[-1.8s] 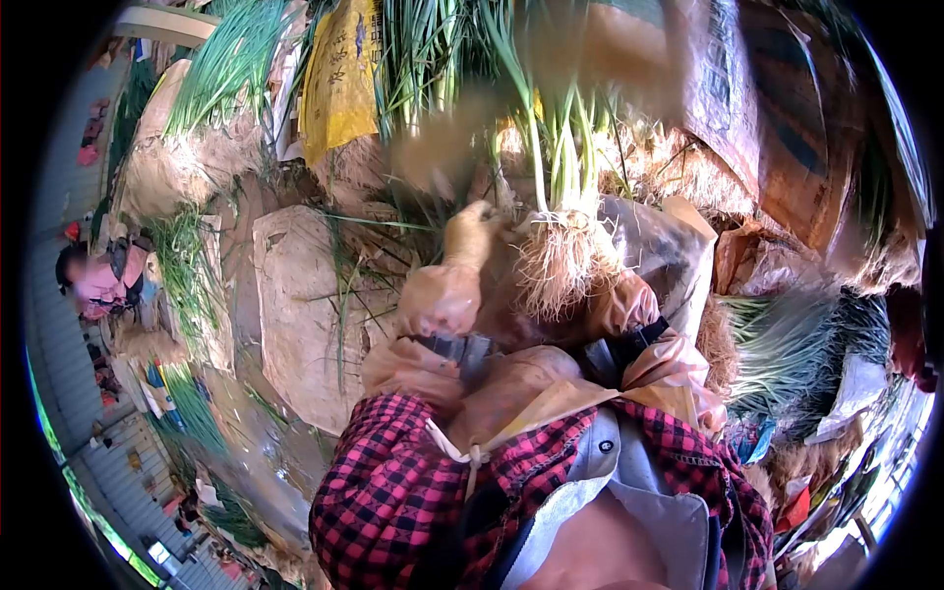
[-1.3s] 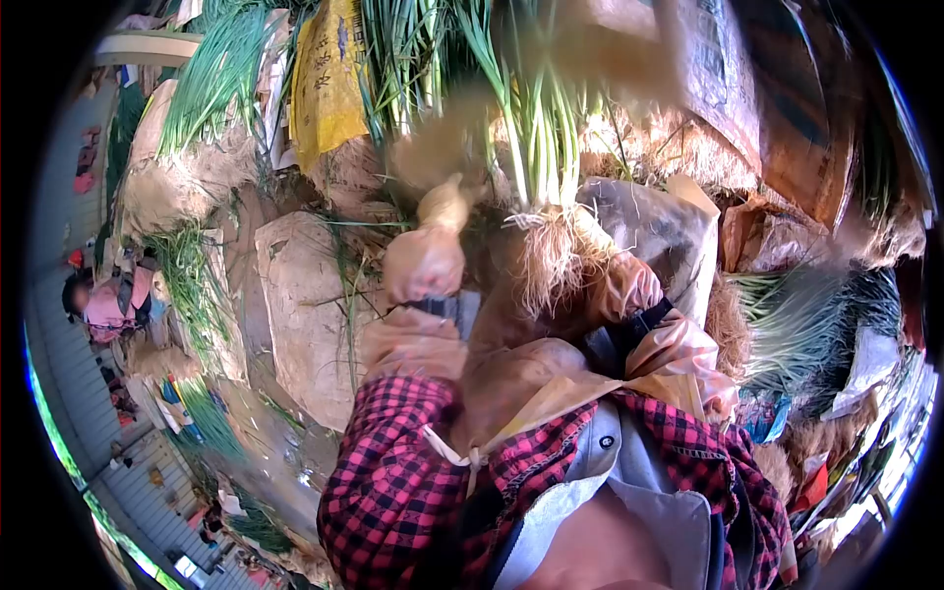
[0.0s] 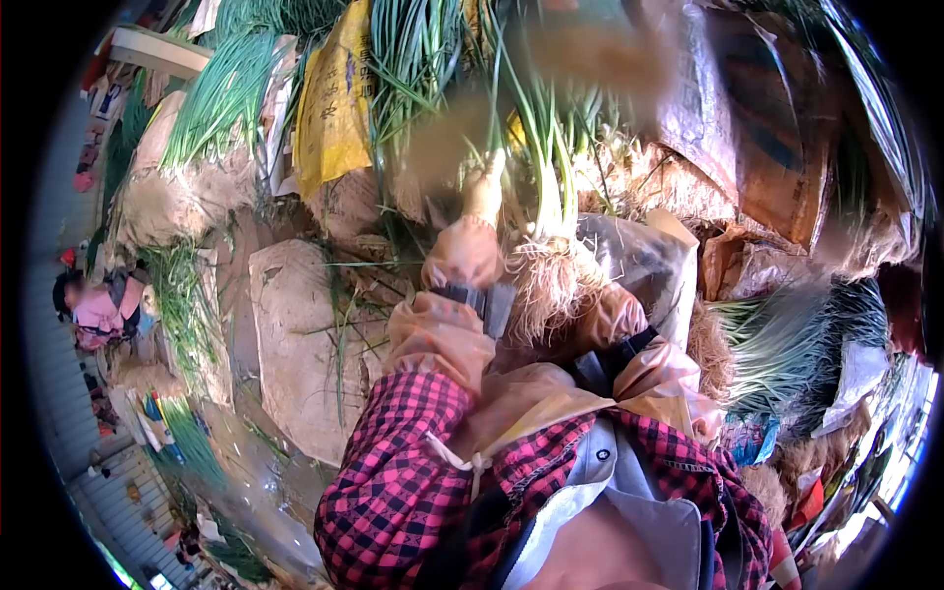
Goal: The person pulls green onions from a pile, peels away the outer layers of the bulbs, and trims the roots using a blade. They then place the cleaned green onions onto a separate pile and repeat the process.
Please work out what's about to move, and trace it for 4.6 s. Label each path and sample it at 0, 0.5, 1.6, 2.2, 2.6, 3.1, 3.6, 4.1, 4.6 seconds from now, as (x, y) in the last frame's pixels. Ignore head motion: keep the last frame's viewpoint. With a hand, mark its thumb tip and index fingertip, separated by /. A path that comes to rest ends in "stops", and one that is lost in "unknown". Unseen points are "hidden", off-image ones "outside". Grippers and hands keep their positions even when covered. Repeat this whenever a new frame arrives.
bunch of green onions: (552, 184) (543, 192) (605, 192) (855, 422) (814, 406) (864, 354) (864, 354) hidden hidden
left hand: (499, 156)/(496, 165) (448, 298)/(429, 290) (542, 185)/(547, 192) (875, 203)/(875, 163) (566, 184)/(555, 137) (449, 316)/(454, 284) (469, 185)/(434, 158) (437, 159)/(409, 129) (330, 294)/(312, 300)
right hand: (523, 235)/(512, 231) (522, 240)/(510, 236) (583, 277)/(572, 270) (772, 376)/(776, 374) (739, 367)/(734, 378) (788, 335)/(811, 325) (719, 225)/(736, 203) (602, 271)/(605, 235) (541, 272)/(533, 251)

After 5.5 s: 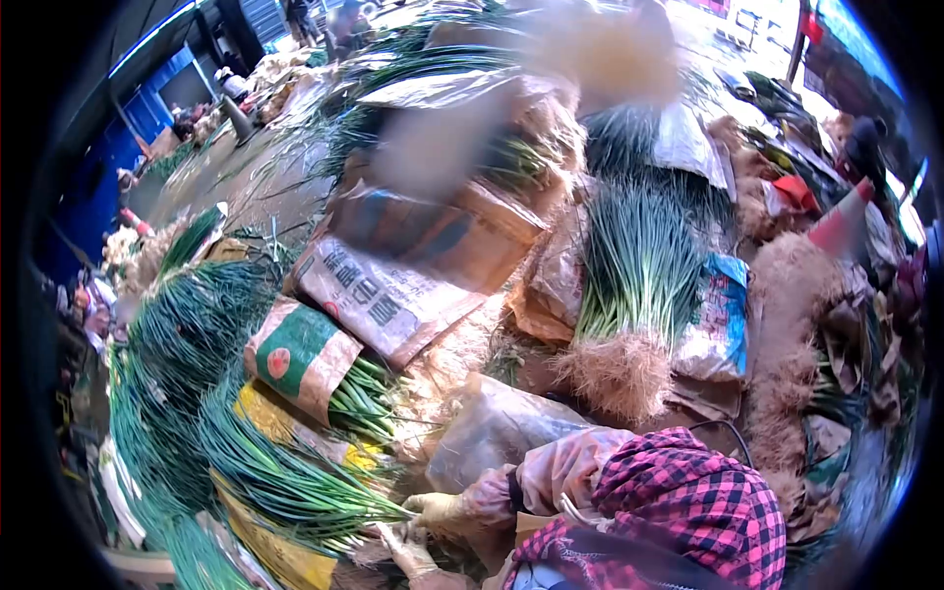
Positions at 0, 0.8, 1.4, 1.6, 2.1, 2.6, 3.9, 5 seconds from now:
bunch of green onions: (347, 499) (351, 485) (346, 484) (347, 481) (349, 485) (360, 491) (371, 488) (370, 480)
left hand: (384, 522)/(382, 517) (374, 524)/(380, 521) (371, 499)/(368, 501) (367, 497)/(364, 500) (365, 496)/(358, 501) (384, 502)/(375, 508) (413, 526)/(414, 527) (391, 497)/(380, 498)
right hand: (420, 527)/(405, 514) (418, 515)/(404, 500) (422, 524)/(411, 512) (422, 523)/(414, 516) (424, 523)/(411, 518) (416, 521)/(402, 515) (411, 505)/(400, 496) (413, 510)/(408, 513)

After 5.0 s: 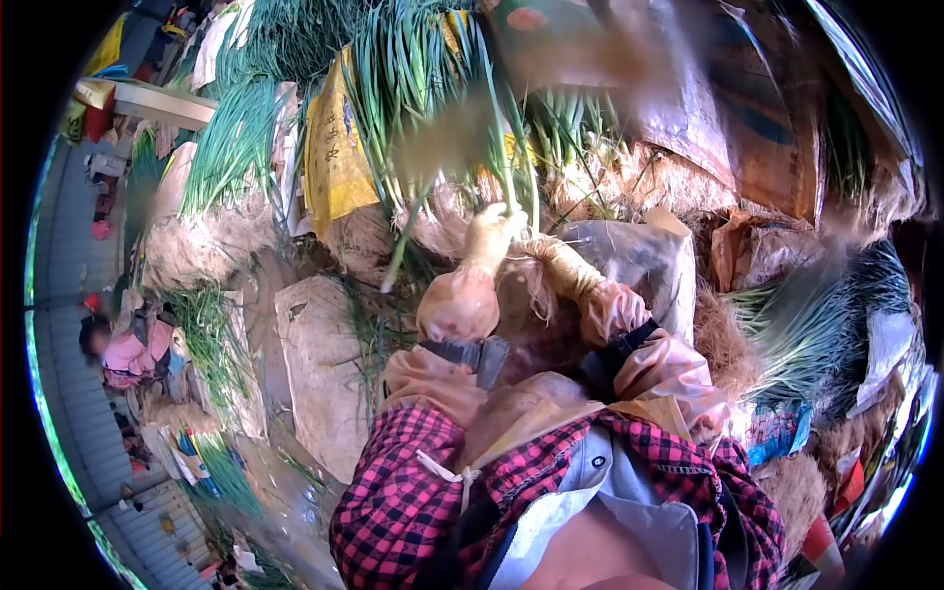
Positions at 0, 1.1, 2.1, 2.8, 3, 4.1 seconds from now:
bunch of green onions: (516, 177) (568, 197) (533, 179) (518, 173) (523, 176) (506, 160)
left hand: (511, 209)/(496, 197) (414, 129)/(420, 127) (501, 300)/(499, 315) (510, 252)/(507, 230) (516, 263)/(516, 237) (464, 210)/(471, 204)
right hand: (521, 240)/(513, 238) (594, 274)/(585, 267) (533, 238)/(538, 225) (528, 245)/(529, 239) (536, 243)/(531, 237) (516, 245)/(513, 235)

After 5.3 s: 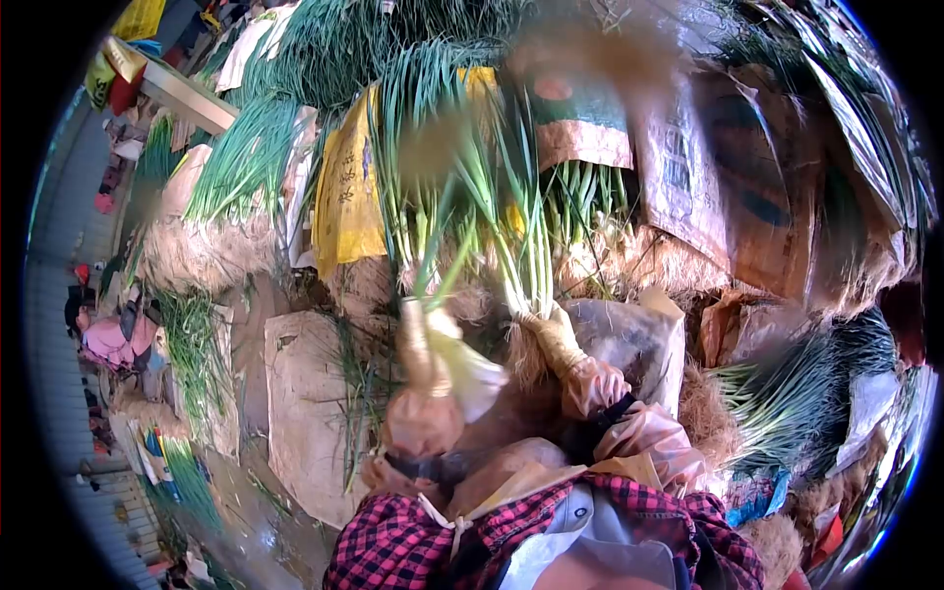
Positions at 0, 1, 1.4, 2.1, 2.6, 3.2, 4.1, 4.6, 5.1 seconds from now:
bunch of green onions: (524, 251) (509, 256) (519, 240) (524, 266) (523, 260) (522, 262) (527, 257) (547, 240) (540, 250)
left hand: (396, 314)/(430, 300) (488, 274)/(483, 267) (516, 267)/(514, 276) (472, 243)/(463, 246) (370, 305)/(359, 301) (518, 295)/(514, 295) (495, 319)/(499, 307) (435, 289)/(449, 300) (490, 287)/(498, 286)
right hand: (519, 309)/(521, 295) (510, 322)/(508, 315) (527, 305)/(520, 301) (521, 321)/(515, 307) (524, 313)/(521, 303) (522, 319)/(518, 311) (530, 315)/(522, 314) (531, 329)/(532, 334) (534, 334)/(530, 333)

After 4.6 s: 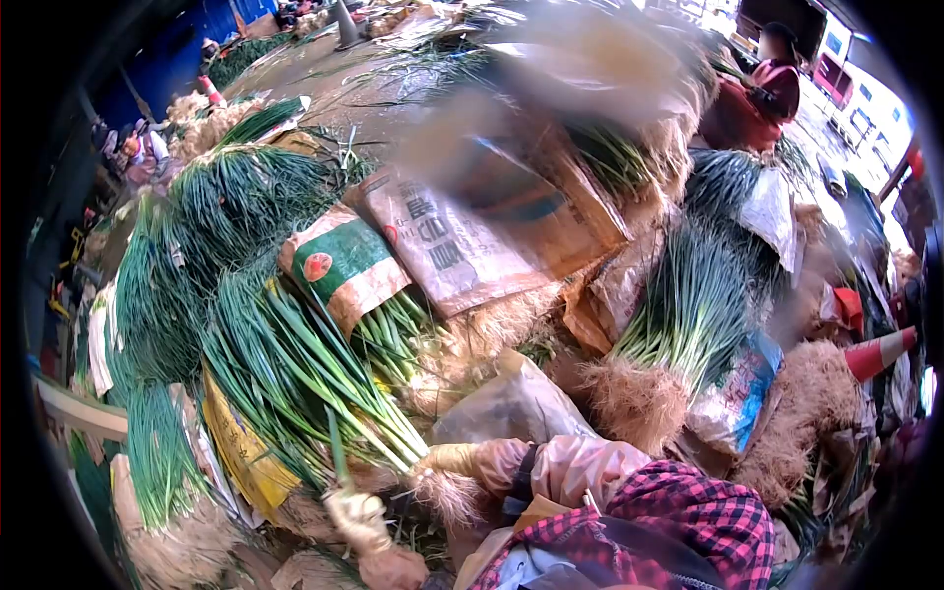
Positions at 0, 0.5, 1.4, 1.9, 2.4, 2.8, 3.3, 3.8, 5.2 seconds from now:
bunch of green onions: (369, 406) (372, 415) (374, 444) (377, 435) (373, 441) (383, 437) hidden hidden (372, 435)
left hand: (324, 495)/(337, 496) (370, 460)/(378, 454) (401, 500)/(414, 499) (378, 453)/(381, 458) (374, 470)/(366, 459) (423, 560)/(404, 555) (355, 510)/(354, 505) (316, 478)/(324, 484) (375, 486)/(384, 478)

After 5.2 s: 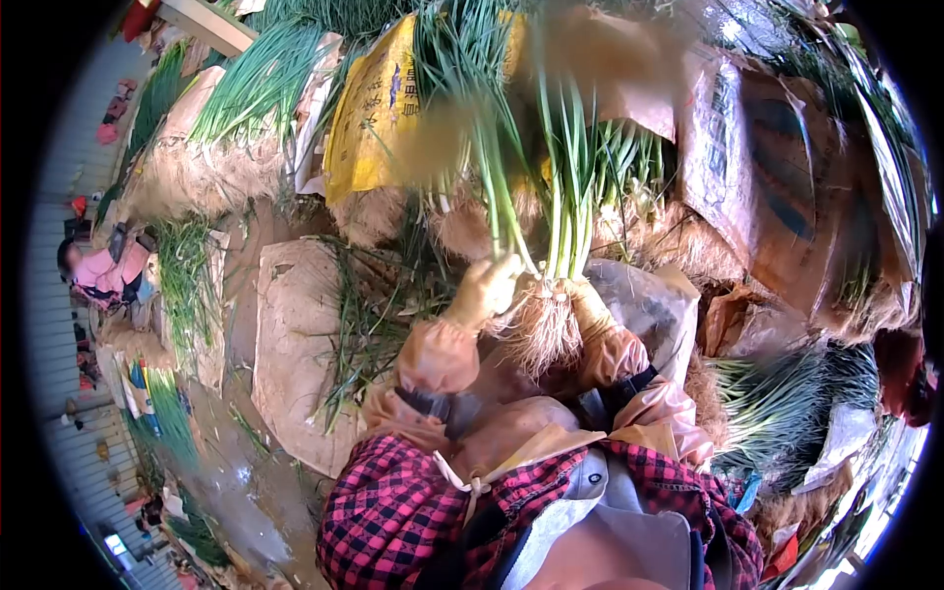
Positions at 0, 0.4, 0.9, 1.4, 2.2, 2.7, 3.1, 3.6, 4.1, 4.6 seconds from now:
left hand: (511, 262)/(522, 263) (521, 232)/(519, 234) (503, 222)/(489, 230) (497, 272)/(506, 285) (543, 252)/(530, 257) (452, 198)/(435, 206) (526, 233)/(524, 243) (535, 231)/(534, 248) (486, 292)/(482, 291) (526, 238)/(519, 243)

